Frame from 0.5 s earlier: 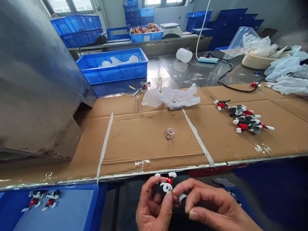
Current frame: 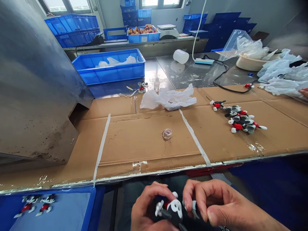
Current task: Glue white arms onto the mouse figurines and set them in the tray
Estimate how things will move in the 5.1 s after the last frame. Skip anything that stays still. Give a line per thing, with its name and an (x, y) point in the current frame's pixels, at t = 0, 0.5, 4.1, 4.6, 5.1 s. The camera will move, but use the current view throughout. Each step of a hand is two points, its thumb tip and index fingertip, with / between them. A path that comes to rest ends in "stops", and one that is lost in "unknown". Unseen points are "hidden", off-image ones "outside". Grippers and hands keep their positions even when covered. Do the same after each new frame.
black, red and white mouse figurine: (172, 208) (171, 187) hidden (161, 184) (163, 193)
tiny black plastic part: hidden hidden (170, 130) (179, 150) (169, 187)
left hand: outside/(171, 195) (167, 194)/(161, 169) unknown
right hand: (208, 216)/(208, 223) (198, 208)/(202, 218) (170, 125)/(172, 130) (178, 146)/(181, 152) (173, 182)/(172, 189)

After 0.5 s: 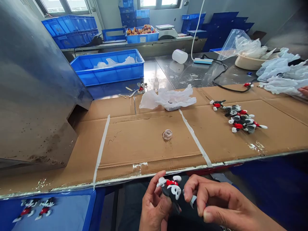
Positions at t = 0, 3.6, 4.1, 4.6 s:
black, red and white mouse figurine: (172, 189) hidden (161, 186) (164, 196)
tiny black plastic part: hidden (170, 130) (180, 151) (170, 189)
right hand: (200, 211)/(205, 221) (170, 126)/(172, 130) (179, 147)/(182, 153) (174, 184)/(173, 191)

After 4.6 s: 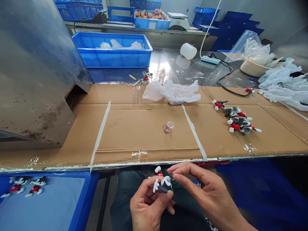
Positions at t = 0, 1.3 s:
right hand: (176, 172)/(174, 178) (169, 173)/(169, 177)

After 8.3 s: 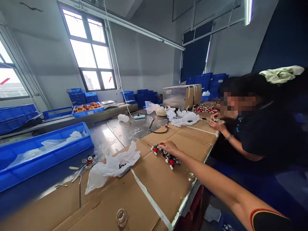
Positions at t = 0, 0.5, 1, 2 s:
black, red and white mouse figurine: (156, 150) (157, 150) outside outside
right hand: (159, 145)/(160, 143) (153, 145)/(150, 141) outside outside

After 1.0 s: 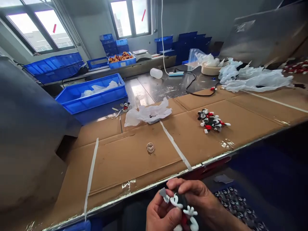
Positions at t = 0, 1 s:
black, red and white mouse figurine: (182, 208) (172, 225)
left hand: (181, 210)/(176, 198) outside/(157, 206)
right hand: (187, 195)/(180, 191) (156, 218)/(151, 201)

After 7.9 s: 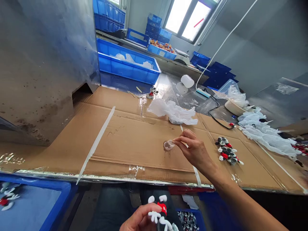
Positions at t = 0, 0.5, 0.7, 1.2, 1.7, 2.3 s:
tiny black plastic part: (172, 142) (184, 144) (184, 149) (174, 200) (170, 202) (168, 201)
right hand: (175, 137)/(174, 144) (186, 140)/(185, 147) (186, 145)/(185, 154) (179, 198)/(177, 208) (176, 198)/(173, 210) (174, 200)/(171, 211)

